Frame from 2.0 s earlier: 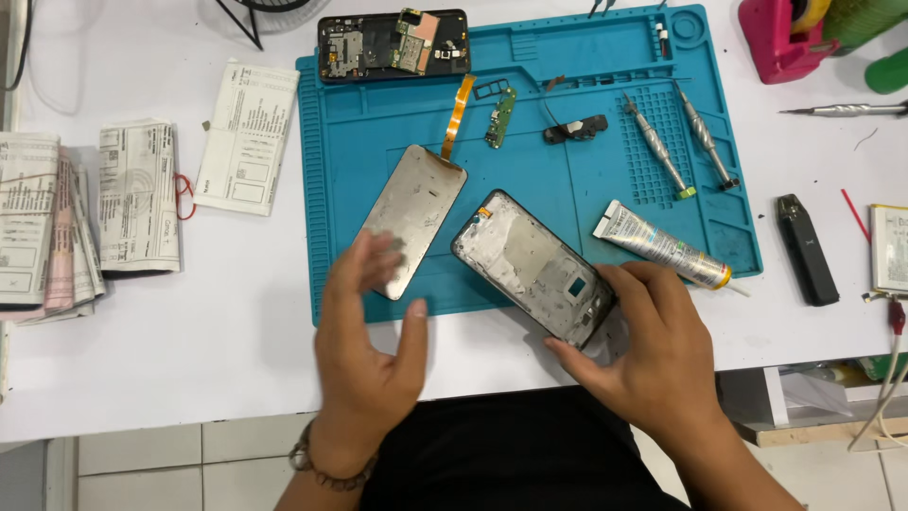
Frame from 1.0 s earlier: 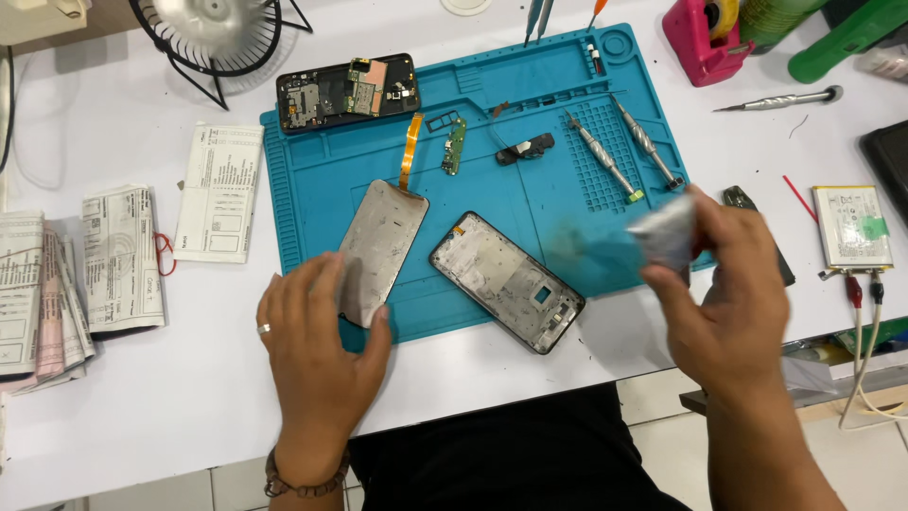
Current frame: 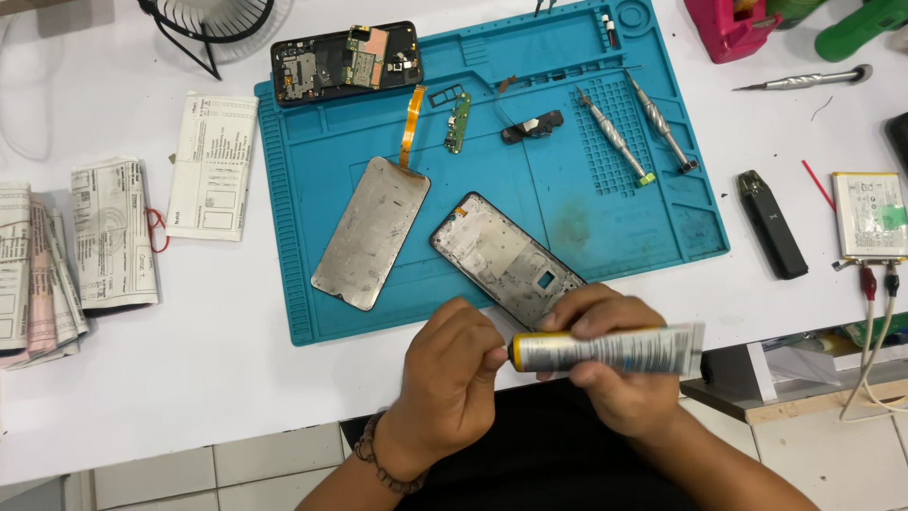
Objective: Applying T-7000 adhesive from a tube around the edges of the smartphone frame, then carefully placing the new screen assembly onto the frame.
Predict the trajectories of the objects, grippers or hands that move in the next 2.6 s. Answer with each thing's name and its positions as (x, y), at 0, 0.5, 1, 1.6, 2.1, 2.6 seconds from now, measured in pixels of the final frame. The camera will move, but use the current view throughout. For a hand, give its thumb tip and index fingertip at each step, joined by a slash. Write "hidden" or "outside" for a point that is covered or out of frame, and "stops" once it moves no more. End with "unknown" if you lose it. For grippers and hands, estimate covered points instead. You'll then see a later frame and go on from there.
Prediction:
silver and yellow adhesive tube: (603, 351) (615, 337) (617, 338) (686, 281) (677, 281) (678, 289)
small white tube cap: (502, 352) (508, 339) (509, 342) (363, 238) (333, 210) (309, 186)
left hand: (498, 351)/(499, 359) (495, 333)/(486, 355) (495, 328)/(486, 360) (367, 240)/(364, 241) (377, 216)/(366, 193) (584, 298)/(577, 302)
right hand: (581, 369)/(583, 332) (601, 348)/(584, 310) (611, 351)/(594, 316) (701, 279)/(674, 256) (682, 282)/(655, 262) (676, 292)/(644, 268)

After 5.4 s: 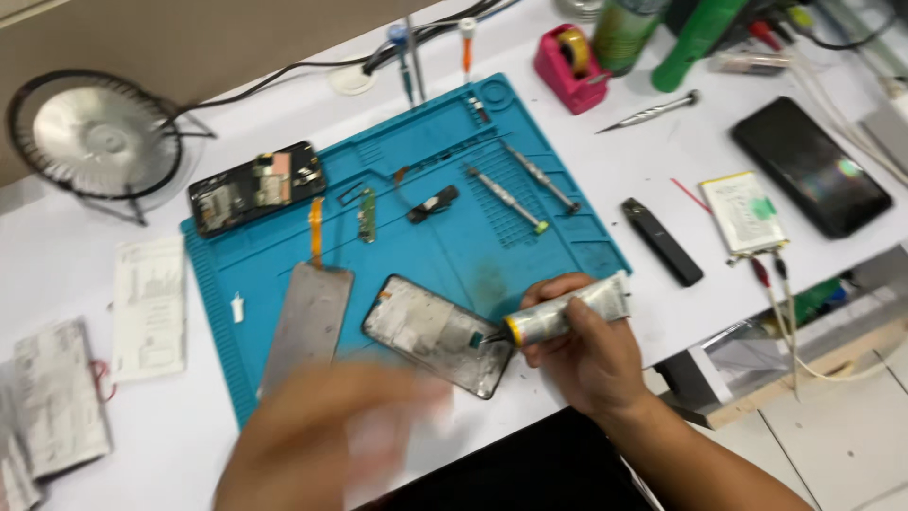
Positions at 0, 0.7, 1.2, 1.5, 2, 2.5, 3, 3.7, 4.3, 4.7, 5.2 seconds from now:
smartphone frame with silver plate: (438, 336) (415, 338) (341, 352) (355, 361) (351, 369) (354, 371) (354, 371) (357, 371) (361, 373) (361, 370) (359, 343)
silver and yellow adhesive tube: (566, 312) (566, 292) (437, 191) (427, 224) (434, 247) (435, 257) (434, 258) (432, 258) (433, 258) (432, 255) (442, 253)
right hand: (570, 301)/(544, 293) (572, 288)/(551, 270) (399, 212)/(414, 167) (389, 252)/(386, 213) (382, 284)/(376, 243) (382, 291)/(375, 252) (377, 293)/(372, 253) (379, 288)/(369, 255) (376, 286)/(364, 256) (375, 282)/(362, 251) (378, 276)/(372, 246)

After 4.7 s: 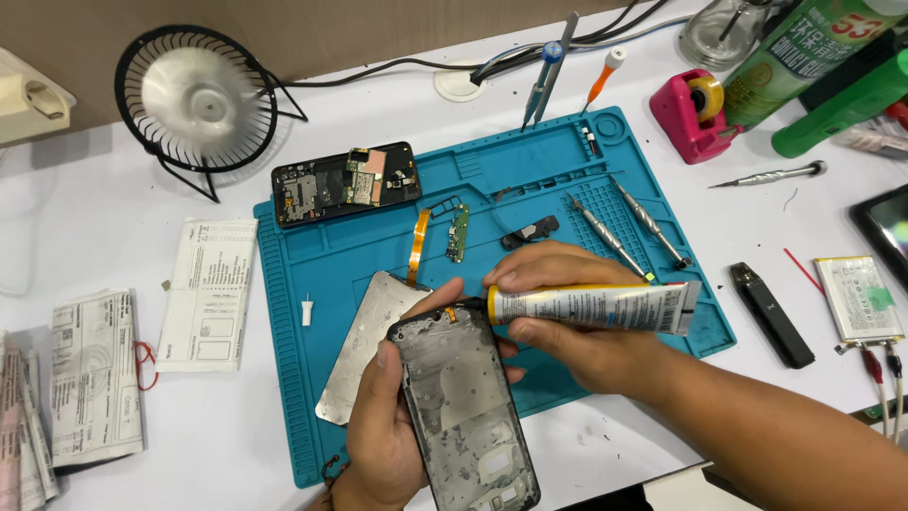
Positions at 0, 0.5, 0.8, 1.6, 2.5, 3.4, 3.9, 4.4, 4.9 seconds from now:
smartphone frame with silver plate: (463, 413) (433, 370) (402, 333) (463, 414) (460, 408) (442, 368) (466, 332) (439, 305) (541, 410)
silver and yellow adhesive tube: (589, 307) (596, 305) (601, 306) (595, 309) (600, 317) (571, 346) (689, 432) (633, 398) (629, 374)
left hand: (387, 341)/(457, 285) (374, 315)/(409, 278) (412, 311)/(388, 271) (381, 338)/(453, 283) (375, 338)/(445, 280) (426, 332)/(411, 287) (470, 324)/(464, 286) (445, 308)/(448, 281) (534, 348)/(526, 311)
right hand: (513, 325)/(503, 287) (524, 321)/(524, 286) (535, 326)/(535, 286) (515, 321)/(506, 287) (515, 321)/(511, 288) (515, 341)/(508, 305) (662, 437)/(622, 355) (616, 393)/(594, 336) (586, 362)/(584, 324)

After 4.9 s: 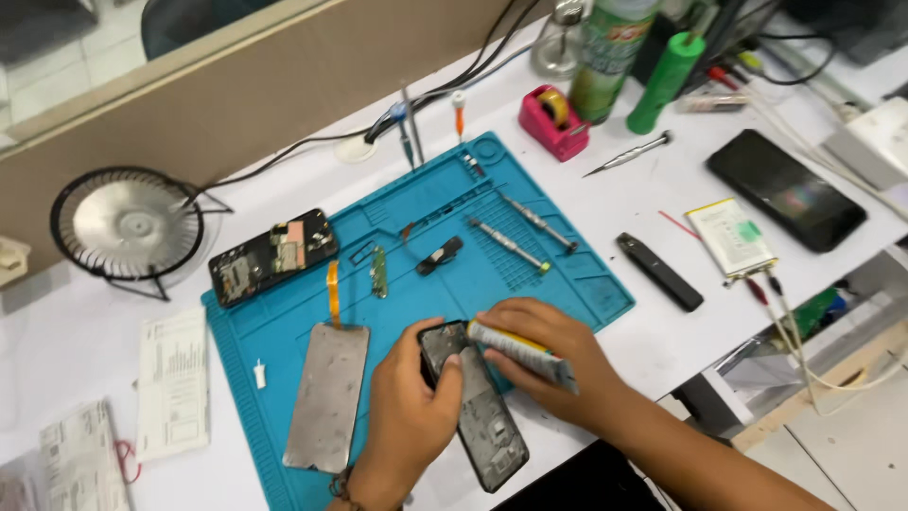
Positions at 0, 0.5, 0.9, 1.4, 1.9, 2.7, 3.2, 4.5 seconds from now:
smartphone frame with silver plate: (475, 406) (472, 404) (477, 401) (448, 365) (418, 336) (471, 397) (465, 406) (464, 403)
silver and yellow adhesive tube: (522, 353) (518, 355) (529, 356) (533, 372) (529, 380) (547, 391) (539, 407) (570, 465)
left hand: (455, 353)/(448, 323) (447, 355)/(445, 327) (456, 348)/(450, 319) (445, 340)/(426, 318) (411, 340)/(426, 308) (446, 348)/(441, 321) (441, 359)/(440, 330) (440, 361)/(440, 330)
right hand: (486, 353)/(475, 321) (485, 354)/(474, 322) (495, 352)/(484, 322) (503, 370)/(494, 336) (518, 407)/(494, 344) (514, 386)/(499, 352) (503, 402)/(494, 367) (534, 455)/(518, 417)

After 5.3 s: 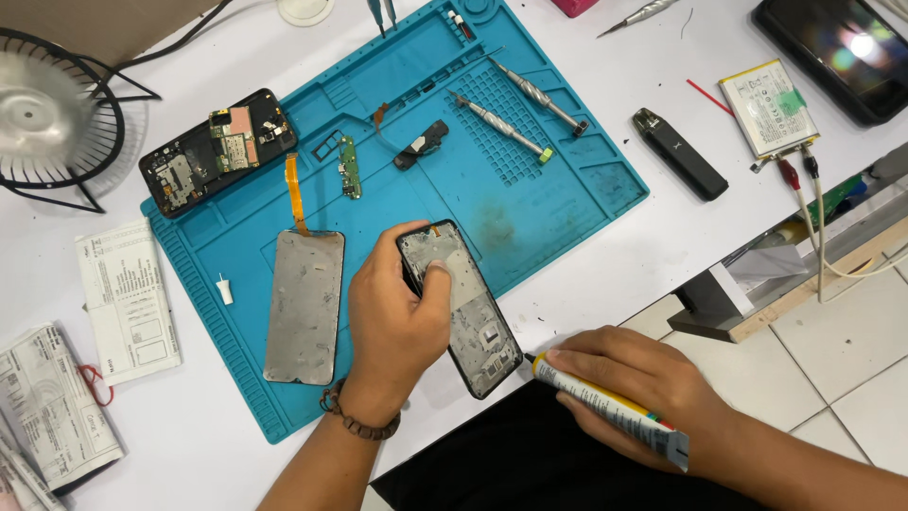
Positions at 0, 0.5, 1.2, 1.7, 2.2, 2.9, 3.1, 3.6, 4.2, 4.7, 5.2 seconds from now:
smartphone frame with silver plate: (461, 309) (452, 308) (393, 276) (412, 299) (415, 303) stops
silver and yellow adhesive tube: (610, 406) (641, 354) (633, 267) (570, 244) (551, 237) (554, 239) (550, 241) (552, 242) (552, 246) (558, 266) (569, 283)
left hand: (433, 263)/(430, 230) (427, 254)/(421, 227) (388, 301)/(314, 229) (430, 345)/(366, 269) (440, 343)/(378, 275) (446, 341)/(380, 276) stops
right hand: (563, 403)/(548, 354) (592, 364)/(564, 345) (560, 277)/(557, 234) (515, 254)/(502, 216) (498, 244)/(489, 211) (504, 244)/(497, 216) (500, 246)/(492, 215) (501, 247)/(494, 218) (502, 249)/(494, 224) (511, 266)/(501, 235) (522, 281)/(512, 251)

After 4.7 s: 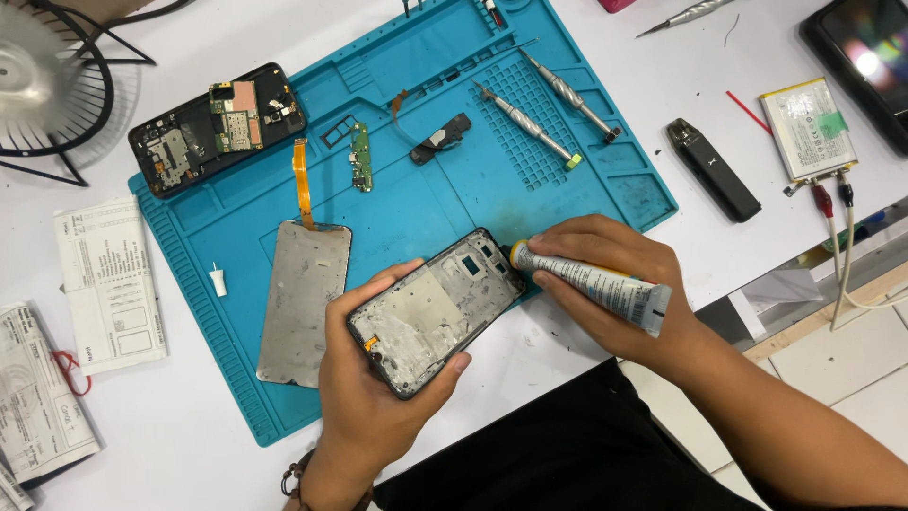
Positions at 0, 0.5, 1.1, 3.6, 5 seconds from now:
smartphone frame with silver plate: (436, 312) (436, 313) (437, 313) (448, 340) (449, 342)
silver and yellow adhesive tube: (590, 282) (602, 302) (618, 328) hidden (537, 269)
left hand: (467, 356)/(392, 285) (467, 355)/(395, 286) (467, 357)/(394, 284) (434, 363)/(426, 341) (444, 327)/(396, 258)
right hand: (538, 278)/(531, 244) (548, 295)/(541, 262) (563, 315)/(553, 281) (662, 431)/outside (485, 274)/(479, 242)

